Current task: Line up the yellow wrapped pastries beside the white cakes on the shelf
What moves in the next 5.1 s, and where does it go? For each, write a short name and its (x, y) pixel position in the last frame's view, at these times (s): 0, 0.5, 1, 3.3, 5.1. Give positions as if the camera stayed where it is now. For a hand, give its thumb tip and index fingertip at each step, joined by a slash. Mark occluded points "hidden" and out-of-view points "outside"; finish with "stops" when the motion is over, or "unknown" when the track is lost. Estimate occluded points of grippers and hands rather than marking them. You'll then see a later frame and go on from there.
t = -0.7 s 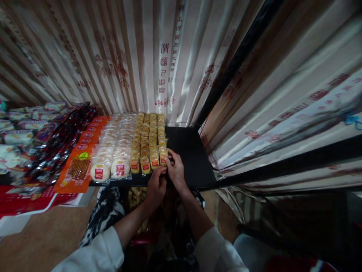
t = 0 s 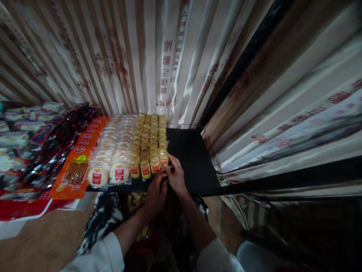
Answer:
left hand: (165, 183)/(170, 175) (166, 182)/(169, 169) (166, 183)/(170, 170) (168, 180)/(170, 167) (137, 209)/(141, 204)
right hand: (166, 164)/(166, 154) (168, 162)/(165, 154) (171, 160)/(166, 153) (173, 122)/(164, 122) (141, 212)/(142, 202)

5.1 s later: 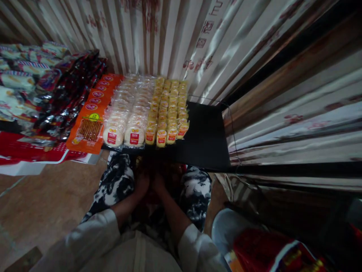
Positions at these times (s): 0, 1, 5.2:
yellow wrapped pastry: hidden (165, 181) (189, 92)
left hand: (146, 172)/(149, 169) (161, 175)/(158, 172) (140, 176)/(144, 171)
right hand: (150, 175)/(150, 168) (171, 179)/(173, 169) (144, 175)/(140, 170)

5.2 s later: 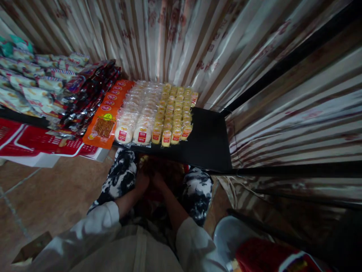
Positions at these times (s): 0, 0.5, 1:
left hand: (145, 174)/(149, 169) (147, 171)/(148, 167) (155, 174)/(158, 171)
right hand: (149, 172)/(145, 168) (155, 172)/(150, 165) (166, 178)/(160, 168)

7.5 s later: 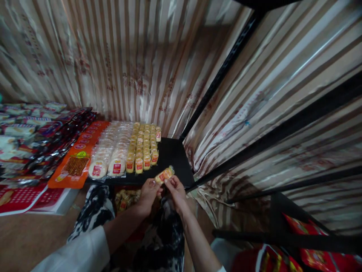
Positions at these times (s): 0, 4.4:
yellow wrapped pastry: (164, 176) (157, 138)
left hand: (162, 181)/(158, 182) (121, 203)/(122, 197)

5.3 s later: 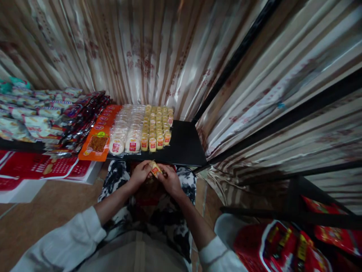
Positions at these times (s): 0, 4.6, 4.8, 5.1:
yellow wrapped pastry: (156, 169) (172, 123) stops

